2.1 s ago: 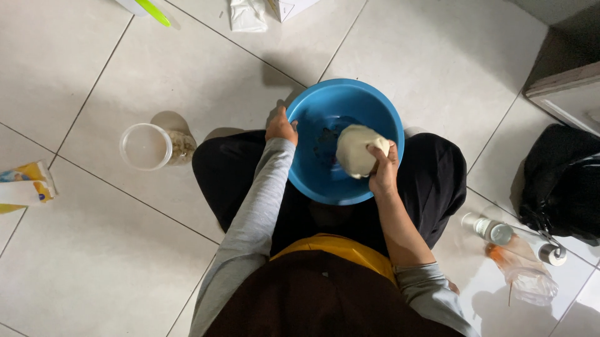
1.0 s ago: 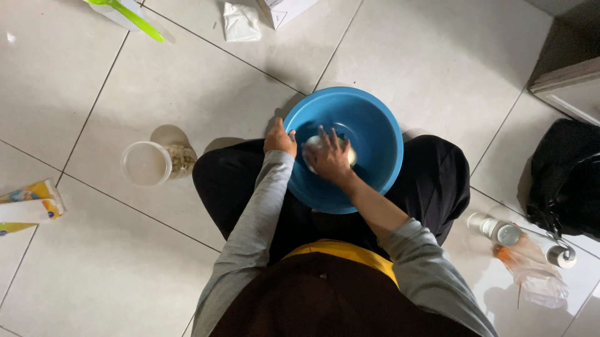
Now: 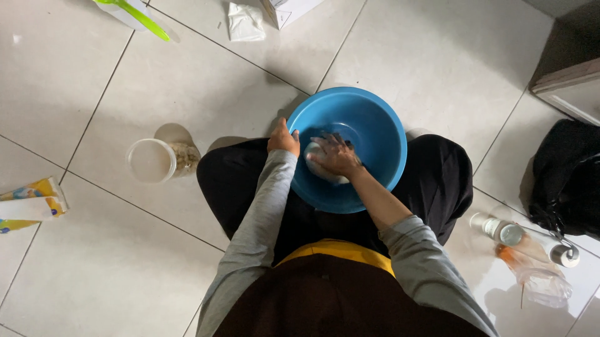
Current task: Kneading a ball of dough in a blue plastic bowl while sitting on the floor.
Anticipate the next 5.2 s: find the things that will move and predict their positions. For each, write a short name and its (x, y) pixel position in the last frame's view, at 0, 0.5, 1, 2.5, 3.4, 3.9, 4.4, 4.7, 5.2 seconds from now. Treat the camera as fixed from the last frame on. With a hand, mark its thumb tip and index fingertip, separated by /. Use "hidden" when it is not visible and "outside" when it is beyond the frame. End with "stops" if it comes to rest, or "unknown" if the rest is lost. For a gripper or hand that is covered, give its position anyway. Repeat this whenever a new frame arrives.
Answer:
ball of white dough: (327, 161) (342, 170) (337, 146) (337, 174) (331, 179) (347, 127) (340, 139) (338, 141) (342, 173)
right hand: (312, 156)/(314, 138) (353, 151)/(352, 150) (318, 179)/(313, 161) (319, 183)/(322, 167) (322, 171)/(333, 167) (330, 156)/(332, 138) (343, 156)/(341, 156) (339, 108)/(348, 121) (324, 189)/(331, 165)

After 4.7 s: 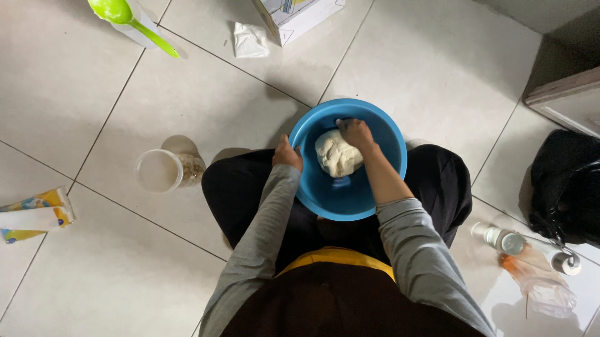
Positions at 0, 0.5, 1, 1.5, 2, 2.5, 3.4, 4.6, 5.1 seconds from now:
ball of white dough: (337, 154) (342, 184) (341, 169) (341, 180) (340, 187) (342, 141) (333, 173) (334, 176) (359, 166)
right hand: (338, 122)/(347, 135) (324, 200)/(331, 177) (318, 158)/(329, 151) (318, 172)/(325, 161) (331, 184)/(337, 169) (326, 170)/(324, 146) (314, 166)/(318, 160) (319, 186)/(327, 161) (355, 164)/(370, 153)

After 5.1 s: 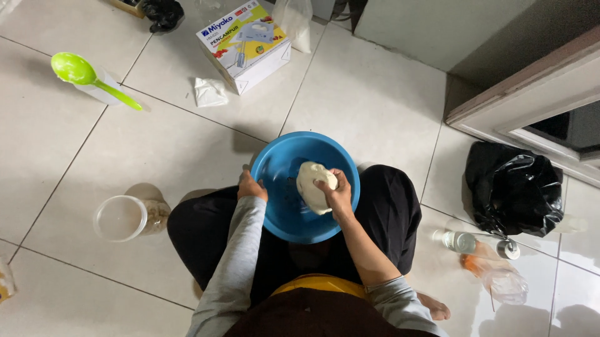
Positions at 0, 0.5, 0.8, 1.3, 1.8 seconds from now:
ball of white dough: (316, 186) (305, 171) (308, 179) (304, 192) (303, 210)
right hand: (312, 184)/(324, 174) (293, 215)/(288, 204) (310, 158)/(311, 157) (295, 209)/(294, 200) (284, 177)/(292, 163)

